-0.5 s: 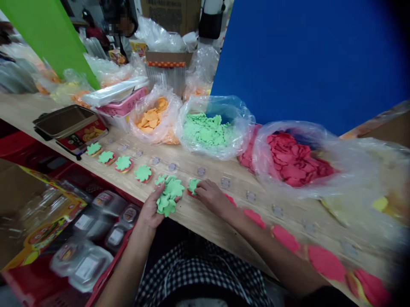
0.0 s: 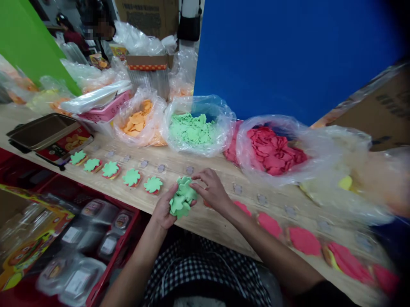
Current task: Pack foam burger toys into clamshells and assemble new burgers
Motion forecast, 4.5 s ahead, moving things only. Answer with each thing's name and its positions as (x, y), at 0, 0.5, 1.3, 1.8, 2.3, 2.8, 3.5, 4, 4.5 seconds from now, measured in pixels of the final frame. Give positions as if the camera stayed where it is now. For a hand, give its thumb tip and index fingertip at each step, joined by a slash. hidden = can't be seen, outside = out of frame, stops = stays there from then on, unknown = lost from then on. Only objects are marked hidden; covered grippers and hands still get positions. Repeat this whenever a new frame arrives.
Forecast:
bunch of green foam lettuce pieces: (183, 197) (196, 195) (203, 198) (221, 203) (232, 203) (260, 214) (260, 207) (288, 222) (289, 221)
green foam lettuce piece: hidden (220, 184) (218, 194) stops
green foam lettuce piece: hidden hidden hidden hidden hidden (283, 204) (284, 225) hidden hidden
green foam lettuce piece: hidden hidden hidden hidden hidden hidden hidden (290, 205) (343, 240)
left hand: (179, 186)/(185, 181) (192, 185)/(198, 183) (200, 186)/(206, 182) (220, 187)/(224, 183) (231, 187)/(235, 183) (265, 194)/(270, 191) (262, 188)/(268, 185) (282, 193)/(297, 201) (283, 193)/(291, 196)
right hand: (191, 184)/(191, 180) (226, 182)/(229, 181) (217, 182)/(215, 180) (257, 197)/(257, 194) (254, 194)/(250, 193) (291, 202)/(294, 204) (288, 213)/(286, 211) (302, 209)/(293, 208) (354, 230)/(340, 230)

